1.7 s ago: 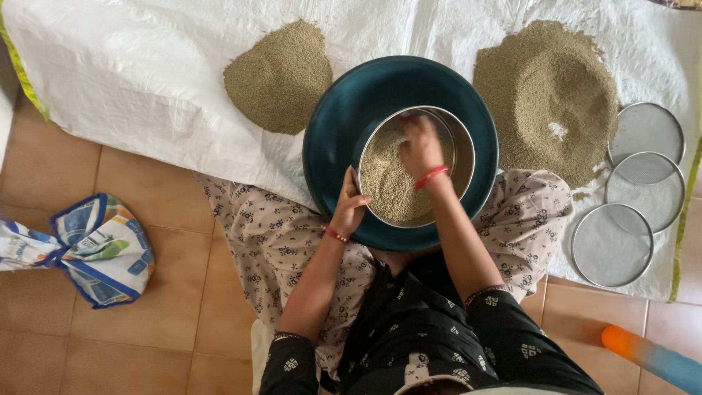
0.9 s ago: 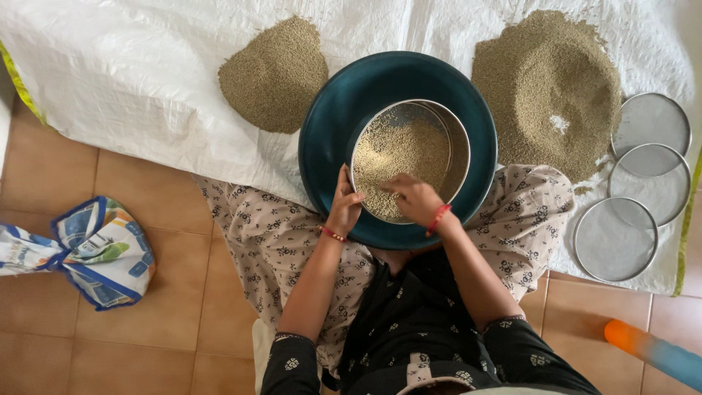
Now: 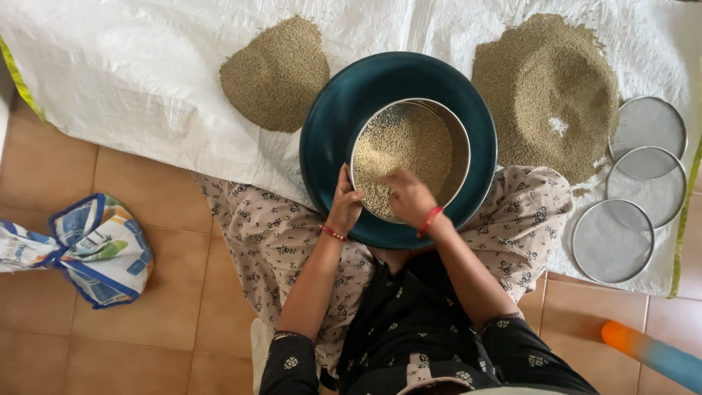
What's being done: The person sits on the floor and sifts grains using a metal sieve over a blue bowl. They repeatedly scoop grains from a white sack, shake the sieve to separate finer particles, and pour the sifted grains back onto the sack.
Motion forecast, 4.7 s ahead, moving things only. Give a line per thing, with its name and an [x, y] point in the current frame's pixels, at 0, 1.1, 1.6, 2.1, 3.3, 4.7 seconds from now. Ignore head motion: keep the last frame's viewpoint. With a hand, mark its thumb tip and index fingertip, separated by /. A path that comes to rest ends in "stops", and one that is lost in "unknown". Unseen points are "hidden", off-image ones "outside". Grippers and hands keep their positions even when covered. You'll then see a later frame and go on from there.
right hand: [394, 193]/[378, 178] [410, 194]/[393, 191] [413, 180]/[394, 163] [409, 215]/[389, 206] [406, 195]/[392, 193] [384, 203]/[371, 200]

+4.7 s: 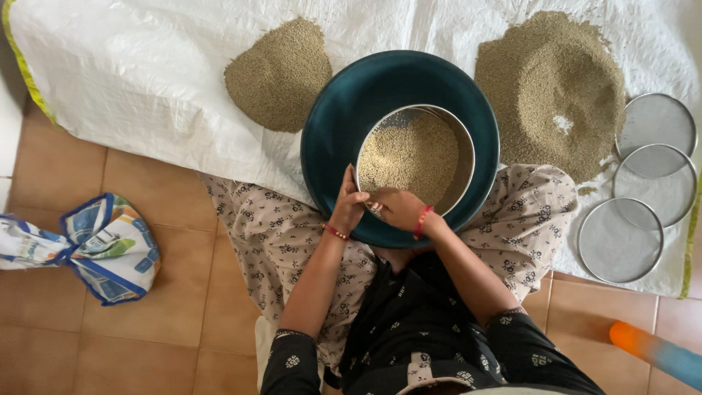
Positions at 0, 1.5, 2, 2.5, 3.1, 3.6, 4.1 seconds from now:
round metal sieve: [416, 165] [411, 145] [401, 140] [386, 132] [397, 145] stops
left hand: [364, 195]/[359, 161] [347, 177]/[357, 159] [365, 188]/[345, 156] [355, 182]/[341, 157] [355, 188]/[346, 154] stops
right hand: [383, 202]/[370, 199] [453, 163]/[451, 152] [412, 194]/[418, 167] [426, 166]/[455, 142] [398, 171]/[379, 155] [422, 150]/[418, 125] [392, 206]/[374, 199]

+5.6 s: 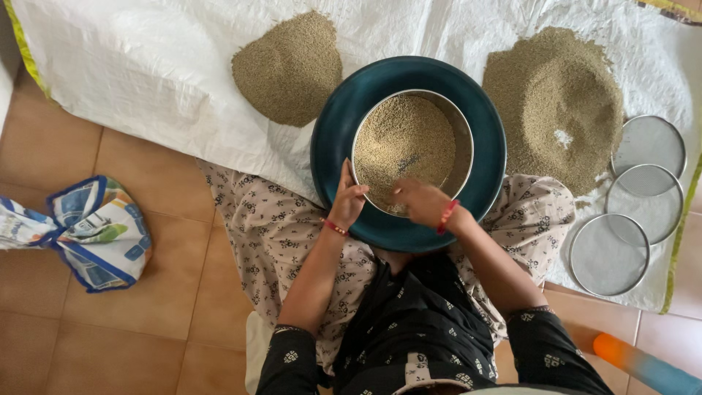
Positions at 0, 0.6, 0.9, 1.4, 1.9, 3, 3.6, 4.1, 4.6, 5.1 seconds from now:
right hand: [406, 206]/[386, 199] [393, 196]/[372, 177] [409, 175]/[385, 157] [386, 199]/[367, 185] [395, 153]/[379, 130] [422, 162]/[403, 140] [421, 149]/[411, 124] [392, 197]/[371, 183] [406, 147]/[398, 126] [419, 139]/[414, 113]

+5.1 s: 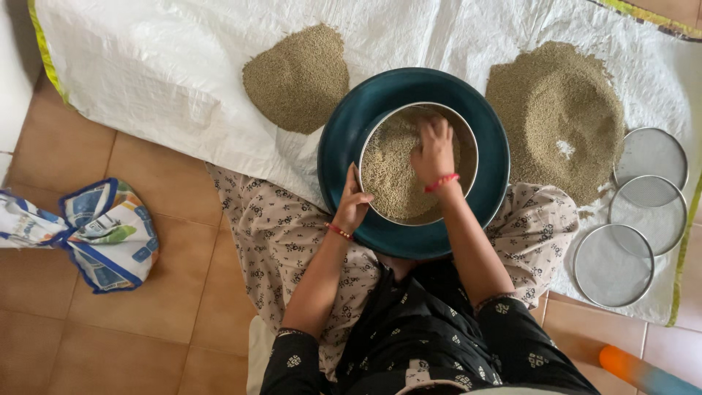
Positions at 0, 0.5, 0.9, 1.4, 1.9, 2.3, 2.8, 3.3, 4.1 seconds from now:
round metal sieve: [418, 163] [411, 156] [403, 148] [419, 157] [417, 172] [415, 170] [414, 163] stops
right hand: [423, 148]/[418, 122] [387, 193]/[373, 183] [451, 161]/[481, 131] [469, 171]/[475, 142] [478, 159]/[481, 134] [427, 164]/[439, 141] [410, 176]/[408, 153] [392, 184]/[374, 167] [392, 183]/[372, 164]

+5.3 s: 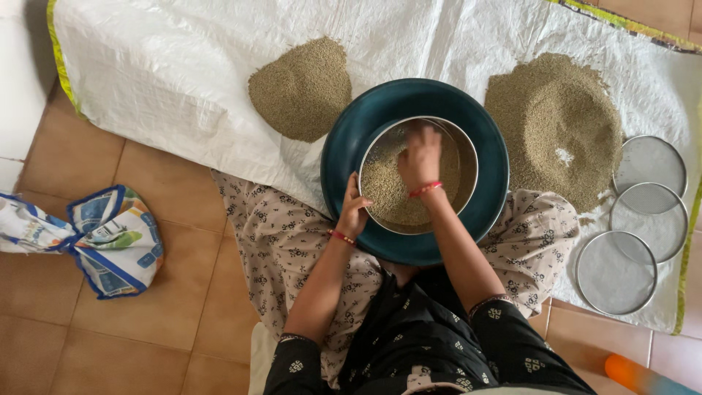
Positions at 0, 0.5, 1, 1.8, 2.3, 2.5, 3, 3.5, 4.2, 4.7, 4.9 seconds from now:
round metal sieve: [418, 176] [409, 167] [401, 166] [403, 164] [404, 164] [402, 164] [407, 166] stops
left hand: [369, 201]/[365, 168] [361, 197]/[357, 168] [354, 196]/[352, 167] [360, 194]/[349, 168] stops
right hand: [407, 153]/[409, 138] [511, 131]/[551, 121] [480, 138]/[458, 133] [390, 187]/[385, 159] [422, 173]/[422, 149] [396, 193]/[383, 171] [390, 204]/[371, 193] [400, 181]/[384, 170] [418, 197]/[406, 193] [434, 167]/[436, 142] [421, 191]/[430, 176]

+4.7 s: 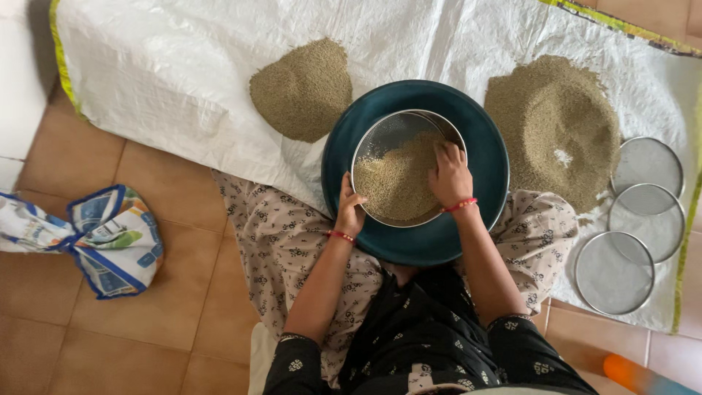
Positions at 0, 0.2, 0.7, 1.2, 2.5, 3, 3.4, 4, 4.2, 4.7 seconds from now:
round metal sieve: [409, 168] [409, 172] [413, 181] [414, 176] [406, 180] [414, 187] [412, 178] [407, 173] [401, 165] [412, 163]
left hand: [363, 199]/[358, 169] [362, 197]/[356, 170] [372, 200]/[363, 179] [373, 196]/[365, 174] [375, 201]/[360, 171] [378, 202]/[368, 173] [372, 198]/[362, 172] [363, 194]/[359, 172] [354, 190]/[364, 174] [365, 187]/[367, 175]
right hand: [435, 168]/[438, 142] [423, 191]/[432, 176] [375, 185]/[372, 182] [426, 162]/[404, 146] [398, 201]/[395, 202] [386, 172]/[380, 171] [423, 163]/[403, 151] [451, 164]/[471, 141] [441, 175]/[455, 152] [455, 185]/[465, 152]

